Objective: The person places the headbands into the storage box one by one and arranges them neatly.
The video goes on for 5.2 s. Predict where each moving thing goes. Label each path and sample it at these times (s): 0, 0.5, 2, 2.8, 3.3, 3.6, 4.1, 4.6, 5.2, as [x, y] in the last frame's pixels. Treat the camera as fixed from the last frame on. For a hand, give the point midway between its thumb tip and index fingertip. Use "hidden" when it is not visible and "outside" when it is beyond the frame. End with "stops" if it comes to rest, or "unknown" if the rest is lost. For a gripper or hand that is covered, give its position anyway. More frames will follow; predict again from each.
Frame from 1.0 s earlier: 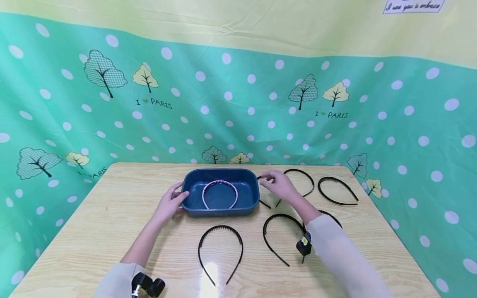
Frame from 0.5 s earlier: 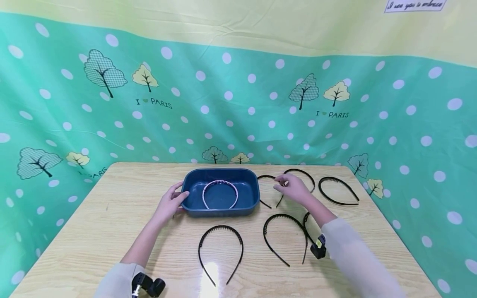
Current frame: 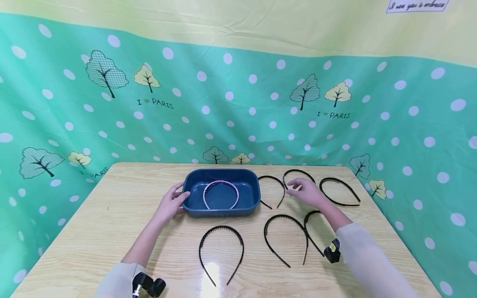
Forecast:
right hand: [286, 189] [301, 196] [318, 213] [319, 215] [319, 215] [319, 215] [319, 214] [320, 211] [320, 206]

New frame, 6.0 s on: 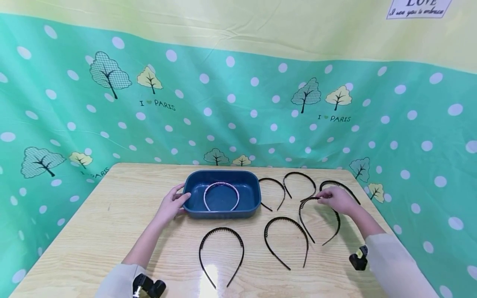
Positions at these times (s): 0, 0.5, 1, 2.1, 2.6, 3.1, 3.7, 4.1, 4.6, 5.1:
black toothed headband: [319, 216] [314, 214] [308, 210] [296, 204] [291, 202] [288, 200] [284, 199] [280, 198] [276, 197] [272, 195]
right hand: [316, 201] [311, 198] [305, 194] [294, 188] [289, 186] [286, 183] [282, 182] [279, 181] [274, 180] [270, 178]

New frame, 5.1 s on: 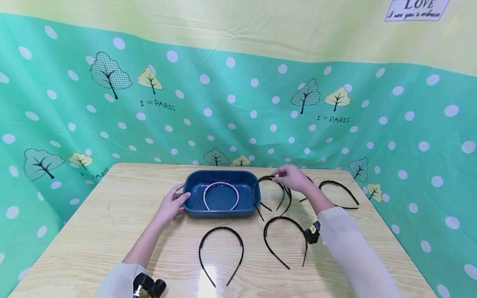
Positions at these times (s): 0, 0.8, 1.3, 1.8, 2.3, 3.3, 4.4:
black toothed headband: [272, 195] [268, 194] [265, 193] [261, 190] [255, 186] [247, 179] [234, 182]
right hand: [270, 178] [265, 178] [263, 177] [258, 174] [254, 171] [247, 163] [235, 167]

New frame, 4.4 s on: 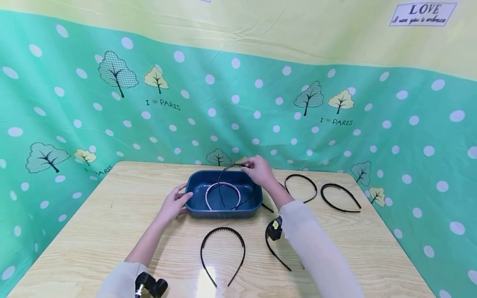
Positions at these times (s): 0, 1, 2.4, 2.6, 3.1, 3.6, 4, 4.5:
black toothed headband: [237, 182] [230, 187] [227, 189] [227, 189] [226, 189] [225, 192] [223, 193] [222, 196]
right hand: [238, 167] [229, 173] [225, 175] [225, 176] [225, 176] [226, 178] [227, 181] [226, 184]

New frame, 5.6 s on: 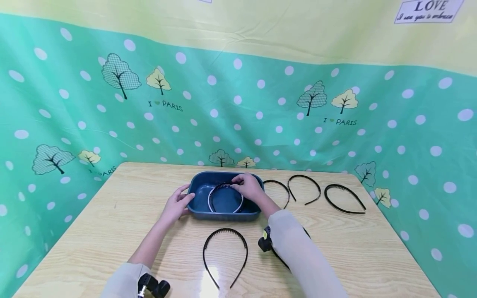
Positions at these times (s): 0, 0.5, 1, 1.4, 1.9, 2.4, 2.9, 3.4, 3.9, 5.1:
right hand: [229, 185] [230, 184] [233, 183] [236, 183] [242, 183] [251, 186] [262, 195] [272, 204] [278, 212] [285, 224]

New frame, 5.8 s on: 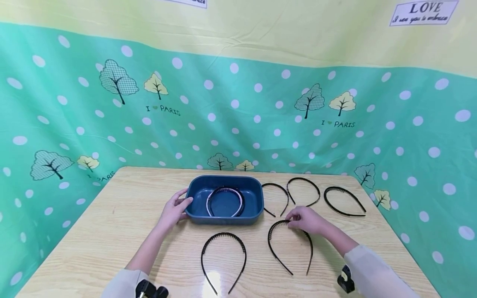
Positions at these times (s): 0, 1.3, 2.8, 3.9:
black toothed headband: [290, 241] [290, 224] [279, 209] [261, 200]
right hand: [285, 225] [289, 206] [280, 193] [264, 184]

